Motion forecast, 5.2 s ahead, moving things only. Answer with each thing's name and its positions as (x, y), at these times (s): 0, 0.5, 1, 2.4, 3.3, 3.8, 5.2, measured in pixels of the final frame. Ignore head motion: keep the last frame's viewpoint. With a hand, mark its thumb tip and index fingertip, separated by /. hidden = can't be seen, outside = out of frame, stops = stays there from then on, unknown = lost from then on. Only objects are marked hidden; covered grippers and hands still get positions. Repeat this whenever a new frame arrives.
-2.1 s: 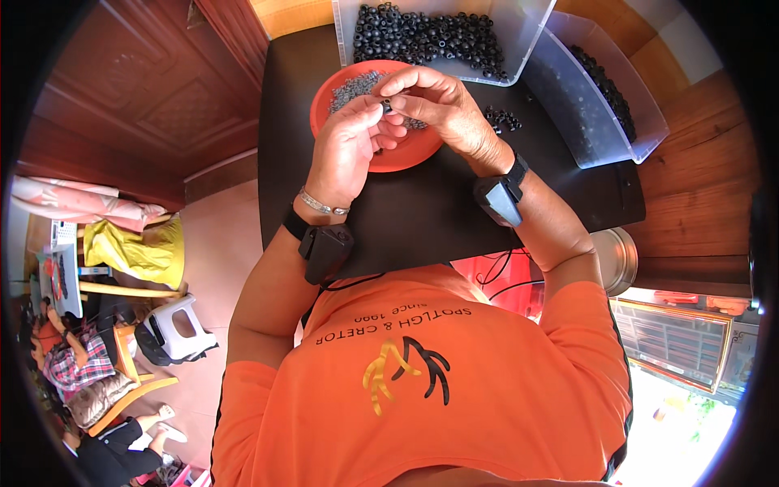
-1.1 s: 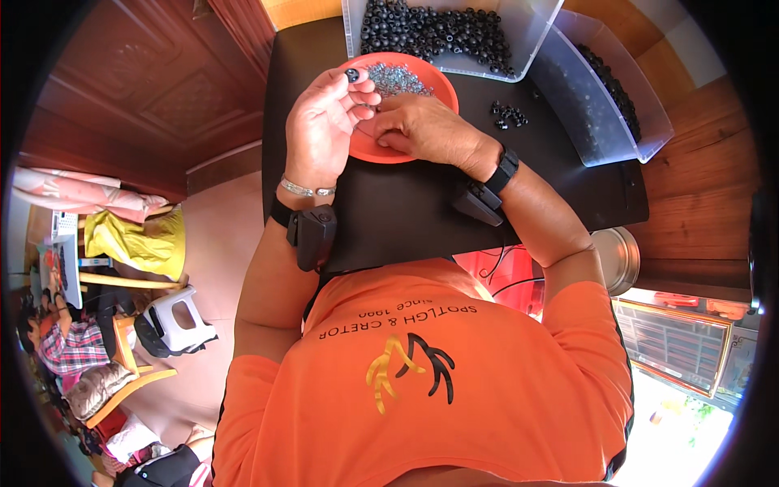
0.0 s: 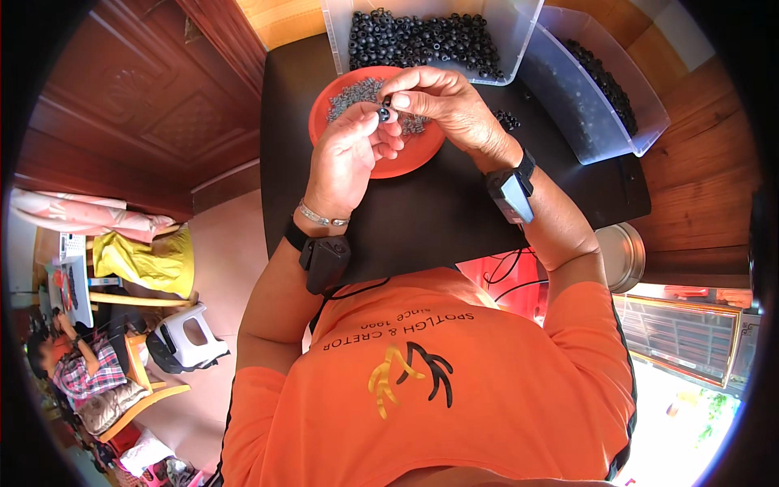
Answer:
black plastic cord-lock shell: (383, 114) (382, 114) (376, 114) (393, 78) hidden hidden hidden
black plastic cord-lock shell: hidden hidden hidden hidden hidden (397, 84) (378, 113)
left hand: (368, 114)/(386, 117) (366, 112)/(382, 118) (361, 110)/(376, 111) (352, 110)/(378, 110) (345, 107)/(365, 112) (356, 107)/(378, 111) (364, 111)/(388, 112)
right hand: (398, 97)/(385, 93) (394, 106)/(382, 99) (383, 129)/(377, 101) (404, 88)/(412, 71) (447, 58)/(446, 51) (407, 89)/(397, 77) (430, 85)/(432, 80)

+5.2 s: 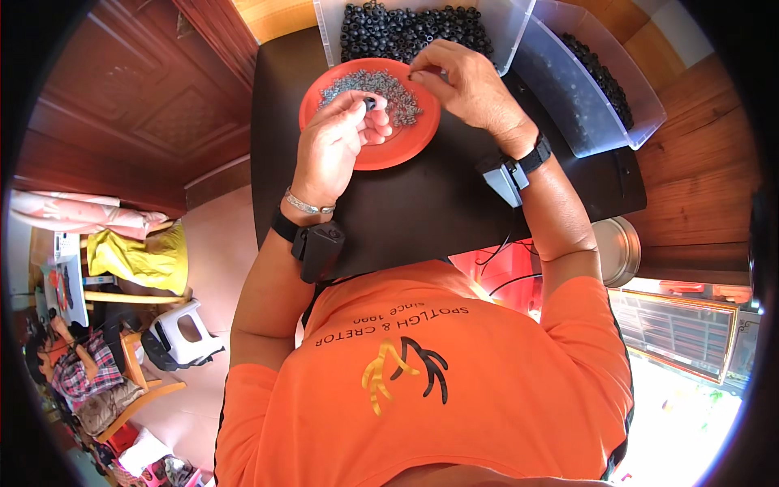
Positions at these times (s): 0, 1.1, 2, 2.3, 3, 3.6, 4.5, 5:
black plastic cord-lock shell: (369, 103) (320, 86) (375, 107) (371, 110) (357, 114) (260, 121) (280, 128) (297, 134)
left hand: (355, 102)/(379, 103) (306, 89)/(328, 83) (365, 104)/(382, 105) (363, 106)/(381, 107) (343, 114)/(367, 114) (245, 128)/(269, 119) (263, 135)/(288, 125) (281, 137)/(310, 135)
right hand: (422, 76)/(425, 71) (391, 114)/(391, 105) (392, 102)/(384, 91) (389, 110)/(375, 99) (361, 121)/(344, 109) (401, 76)/(397, 69) (377, 99)/(372, 92) (355, 94)/(342, 90)

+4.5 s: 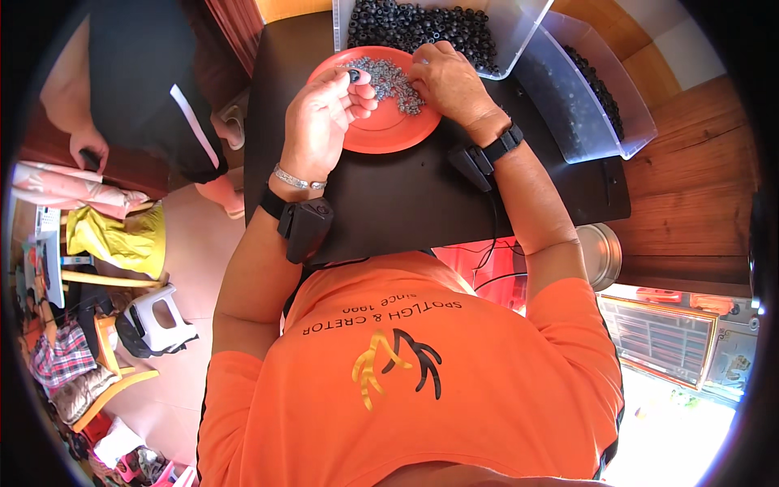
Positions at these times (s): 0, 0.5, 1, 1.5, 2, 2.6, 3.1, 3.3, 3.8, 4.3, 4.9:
black plastic cord-lock shell: (354, 75) (371, 82) (364, 73) (370, 72) (373, 72) (387, 77) (385, 79) (388, 79) (398, 80) stops
small black plastic plunger: (456, 97) (456, 97) (456, 97) (456, 97) (456, 94) (397, 66) (401, 76) (402, 77) (401, 74) hidden hidden
left hand: (338, 77)/(361, 75) (357, 80)/(381, 85) (350, 71)/(372, 74) (356, 69)/(375, 72) (358, 70)/(380, 74) (371, 73)/(395, 81) (371, 75)/(393, 84) (372, 73)/(393, 83) (384, 78)/(400, 83) (379, 74)/(398, 81) (380, 75)/(400, 75)
right hand: (418, 82)/(414, 76) (414, 68)/(403, 63) (402, 101)/(392, 89) (494, 83)/(493, 75) (456, 92)/(457, 85) (408, 64)/(398, 66) (409, 78)/(399, 72) (408, 84)/(399, 75) (410, 81)/(402, 69) (409, 85)/(401, 69) (399, 95)/(401, 70)

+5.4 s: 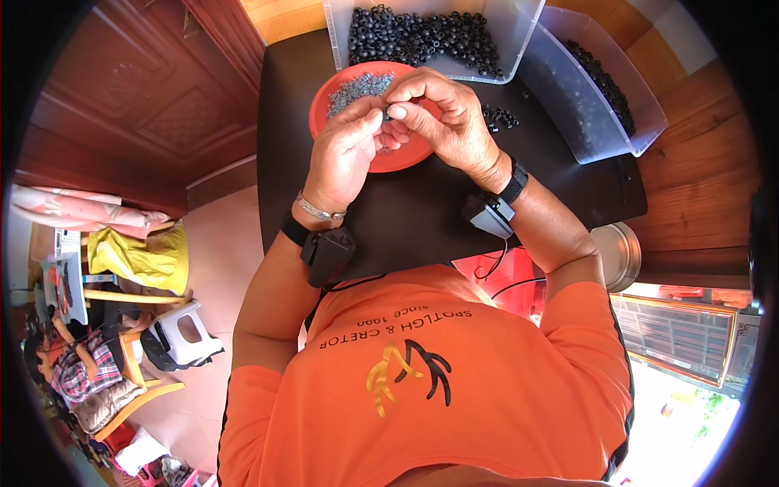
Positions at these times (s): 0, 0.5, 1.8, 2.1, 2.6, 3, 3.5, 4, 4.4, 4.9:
black plastic cord-lock shell: (386, 114) (387, 114) hidden (632, 34) hidden hidden hidden hidden hidden hidden
black plastic cord-lock shell: hidden hidden hidden hidden hidden hidden hidden (441, 46) (372, 106) (373, 106)
left hand: (372, 110)/(396, 108) (369, 107)/(393, 103) (353, 104)/(381, 104) (342, 98)/(363, 99) (343, 101)/(360, 103) (343, 100)/(361, 103) (346, 101)/(363, 105) (352, 102)/(369, 104) (360, 103)/(378, 106) (356, 103)/(375, 101)
right hand: (395, 114)/(392, 104) (385, 129)/(388, 102) (430, 63)/(444, 46) (616, 26)/(630, 26) (487, 85)/(490, 81) (482, 98)/(485, 94) (440, 51)/(428, 43) (443, 52)/(437, 42) (383, 116)/(379, 96) (380, 124)/(379, 99)

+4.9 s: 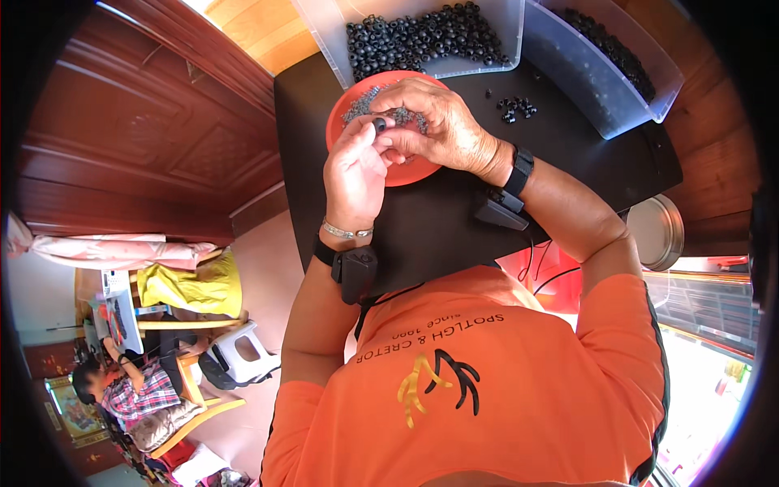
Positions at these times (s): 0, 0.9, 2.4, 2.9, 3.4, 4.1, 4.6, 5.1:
black plastic cord-lock shell: (379, 124) (380, 124) (355, 114) (351, 116) (362, 117) (375, 121) (372, 119) (384, 121)
left hand: (362, 124)/(380, 118) (365, 123)/(383, 117) (343, 117)/(359, 114) (340, 118)/(356, 114) (351, 118)/(367, 115) (360, 120)/(379, 121) (361, 119)/(379, 118) (370, 121)/(387, 120)
right hand: (388, 141)/(382, 117) (387, 142)/(378, 119) (397, 117)/(388, 101) (414, 147)/(411, 144) (401, 120)/(393, 115) (393, 124)/(385, 120) (397, 113)/(387, 111) (396, 120)/(382, 112)

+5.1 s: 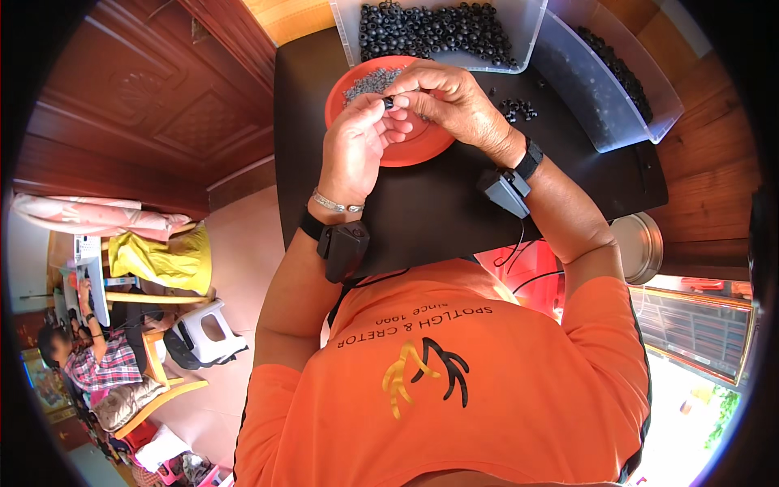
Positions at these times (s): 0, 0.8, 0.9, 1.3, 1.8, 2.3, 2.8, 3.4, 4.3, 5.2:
black plastic cord-lock shell: (388, 103) (391, 102) (386, 99) (349, 89) (332, 87) (347, 90) (384, 101) (374, 97) (361, 89) (368, 92)
small black plastic plunger: (492, 91) (492, 91) (492, 91) (492, 91) (492, 91) (492, 91) (492, 91) (492, 91) hidden (396, 64)
left hand: (374, 101)/(391, 102) (376, 100)/(393, 98) (368, 98)/(385, 95) (335, 90)/(353, 89) (321, 90)/(338, 89) (335, 91)/(352, 91) (371, 99)/(389, 99) (360, 95)/(377, 97) (349, 90)/(367, 90) (351, 94)/(372, 91)
right hand: (401, 103)/(388, 93) (395, 113)/(386, 94) (397, 107)/(388, 89) (425, 103)/(421, 94) (410, 112)/(400, 103) (411, 104)/(398, 93) (401, 108)/(391, 100) (401, 99)/(395, 97) (488, 89)/(487, 80) (406, 60)/(392, 60)

